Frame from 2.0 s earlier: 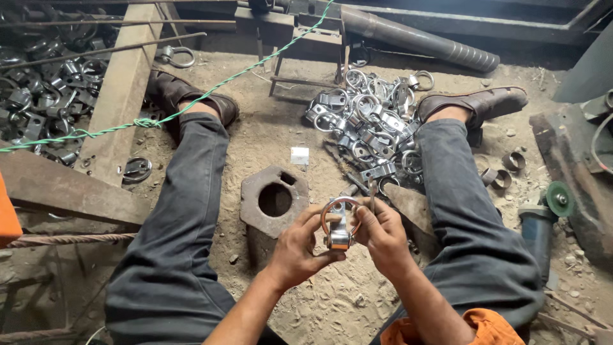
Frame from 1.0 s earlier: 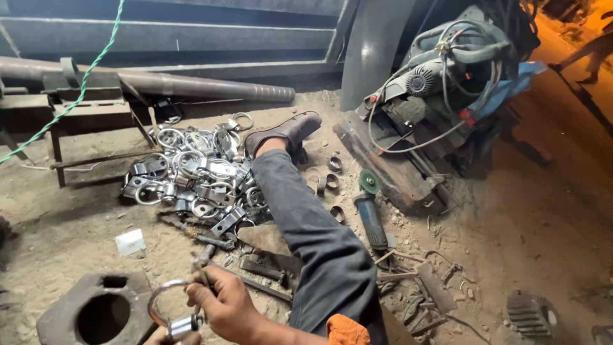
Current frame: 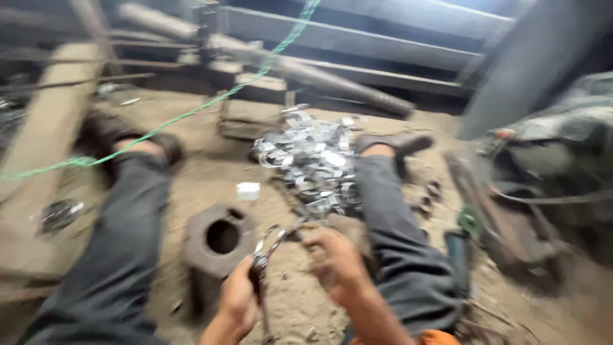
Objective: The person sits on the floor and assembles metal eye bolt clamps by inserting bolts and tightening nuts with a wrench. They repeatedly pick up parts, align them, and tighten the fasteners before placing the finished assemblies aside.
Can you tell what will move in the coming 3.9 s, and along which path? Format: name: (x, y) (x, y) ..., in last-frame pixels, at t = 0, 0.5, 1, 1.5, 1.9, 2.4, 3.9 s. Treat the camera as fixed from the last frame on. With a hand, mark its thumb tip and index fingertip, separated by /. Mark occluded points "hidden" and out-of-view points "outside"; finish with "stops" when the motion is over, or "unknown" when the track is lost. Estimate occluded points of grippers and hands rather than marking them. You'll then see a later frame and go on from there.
chrome ring clamp with strap: (264, 255) (241, 259) (244, 260) (266, 250) (263, 281) (279, 270) (274, 280)
small open-ended wrench: hidden hidden (424, 212) (311, 222) (265, 275) (298, 232) (315, 243)
left hand: (248, 259)/(258, 263) (226, 261)/(245, 265) (230, 263)/(248, 268) (257, 256)/(266, 263) (276, 279)/(272, 277) (281, 301)/(283, 282) (259, 283)/(275, 286)
right hand: (312, 248)/(311, 236) (378, 225)/(376, 213) (332, 236)/(324, 227) (306, 238)/(292, 234) (272, 288)/(273, 289) (298, 240)/(289, 250) (314, 264)/(302, 269)

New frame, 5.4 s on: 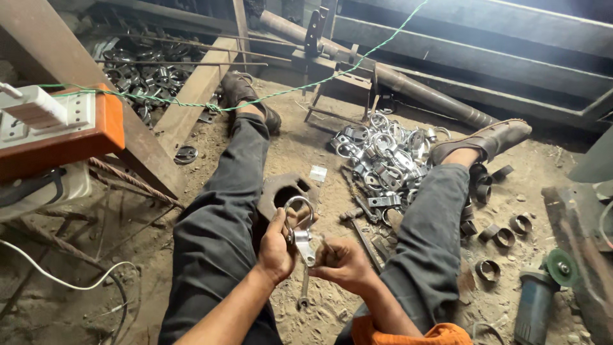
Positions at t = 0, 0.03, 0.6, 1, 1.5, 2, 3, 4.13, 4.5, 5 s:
chrome ring clamp with strap: (302, 230) (301, 230) (304, 235) (293, 232) (291, 230) (306, 239) (304, 253) (304, 243) (313, 253) (296, 243)
small open-ended wrench: (321, 251) (320, 250) (330, 238) (321, 252) (356, 242) (334, 243) (327, 251) (327, 256) stops
left hand: (280, 209)/(293, 213) (280, 209)/(293, 213) (278, 207)/(304, 207) (257, 204)/(289, 194) (262, 202)/(299, 208) (288, 226)/(319, 229) (282, 221)/(318, 230) (285, 225)/(319, 231) (298, 245)/(323, 240) (266, 212)/(310, 223)
right hand: (313, 270)/(320, 267) (314, 269)/(319, 265) (317, 251)/(318, 250) (321, 244)/(313, 262) (355, 239)/(350, 254) (335, 241)/(324, 253) (329, 245)/(318, 251) (330, 243)/(317, 247) (326, 252)/(316, 247) (327, 246)/(315, 248)

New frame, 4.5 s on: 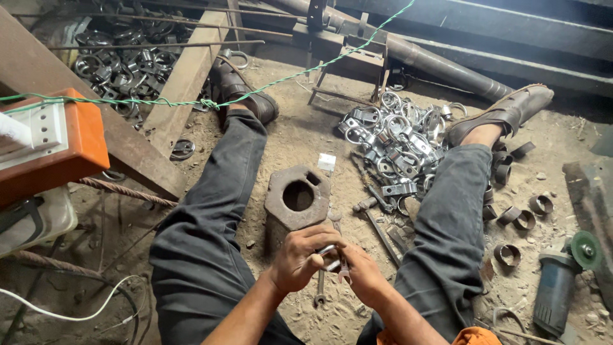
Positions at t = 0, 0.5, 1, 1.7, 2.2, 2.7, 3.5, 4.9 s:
chrome ring clamp with strap: (329, 257) (310, 246) (309, 245) (331, 254) hidden hidden hidden hidden
small open-ended wrench: (342, 259) (340, 259) (341, 241) (345, 239) (384, 209) (359, 232) (408, 251) (469, 327)
left hand: (316, 259)/(340, 246) (277, 219)/(324, 225) (288, 211)/(320, 220) (317, 222)/(317, 219) (317, 232)/(318, 229) (311, 239)/(314, 235) (374, 296)/(373, 285) (333, 306)/(332, 283)
right hand: (340, 252)/(329, 245) (342, 244)/(328, 246) (341, 241)/(333, 257) (337, 248)/(335, 253) (397, 207)/(385, 199) (355, 229)/(347, 224) (408, 238)/(397, 231) (477, 333)/(454, 309)

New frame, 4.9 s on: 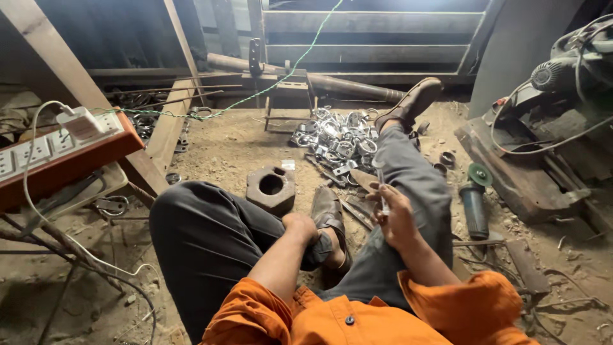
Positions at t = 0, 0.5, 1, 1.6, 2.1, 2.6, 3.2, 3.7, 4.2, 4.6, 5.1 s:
small open-ended wrench: (382, 189) (407, 210) (376, 195) (363, 176) (335, 182) (296, 171) (282, 188) (283, 190) (283, 195) (281, 193) (285, 170)
chrome ring clamp with strap: hidden hidden hidden (207, 185) (207, 185) (207, 185) (209, 201) (210, 200) (210, 199) (210, 195) (228, 154)
left hand: (311, 239)/(307, 228) (320, 235)/(310, 227) (334, 238)/(328, 228) (310, 245)/(306, 244) (286, 194)/(286, 194) (214, 158)/(212, 168) (201, 197)/(194, 198) (202, 197)/(193, 200) (204, 195)/(195, 198) (204, 190)/(194, 191) (224, 155)/(215, 154)
right hand: (385, 187)/(373, 185) (429, 217)/(394, 205) (398, 199)/(363, 196) (377, 181)/(353, 174) (337, 181)/(325, 185) (288, 166)/(288, 170) (284, 190)/(289, 190) (285, 197)/(288, 194) (282, 201)/(285, 198) (282, 198)/(284, 194) (288, 176)/(289, 178)

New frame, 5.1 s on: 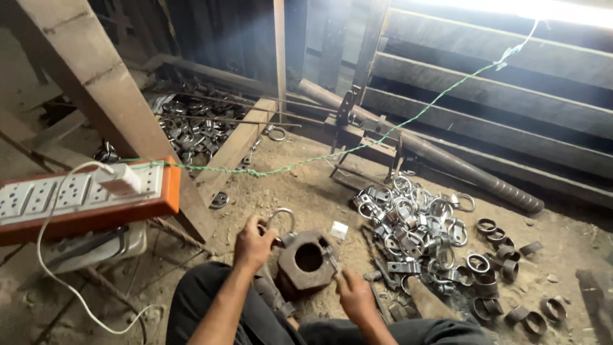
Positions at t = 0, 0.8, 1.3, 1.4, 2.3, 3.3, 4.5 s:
small open-ended wrench: (336, 266) (350, 282) (341, 286) (343, 287) (333, 285) (322, 310) (335, 314)
chrome ring clamp with strap: (279, 228) (324, 276) (320, 287) (322, 287) (316, 283) (306, 284) (309, 295)
left hand: (274, 229)/(265, 223) (313, 270)/(307, 263) (303, 262)/(323, 274) (303, 261)/(320, 277) (317, 264)/(316, 275) (295, 250)/(301, 268) (306, 260)/(318, 281)
right hand: (336, 277)/(338, 278) (332, 294)/(337, 290) (319, 301)/(323, 292) (319, 303)/(324, 292) (320, 304)/(329, 301) (322, 320)/(321, 314) (333, 318)/(340, 318)

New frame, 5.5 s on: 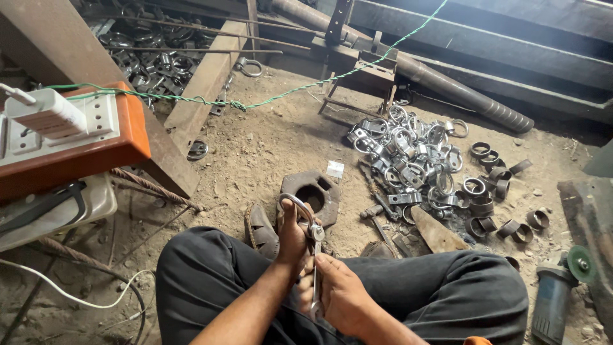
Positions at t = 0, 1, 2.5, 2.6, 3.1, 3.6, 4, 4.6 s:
small open-ended wrench: (317, 273) (354, 234) (357, 231) stops
chrome ring clamp with strap: (306, 222) (318, 224) (323, 226) stops
left hand: (284, 202)/(305, 210) (313, 196)/(318, 225) (311, 200)/(325, 217) (310, 200)/(324, 217) (311, 202)/(324, 218) (312, 201)/(328, 214) stops
right hand: (321, 257)/(309, 269) (339, 244)/(342, 245) (331, 240)/(339, 234) (332, 240)/(340, 233) (334, 238)/(340, 231) (338, 239)/(343, 230) stops

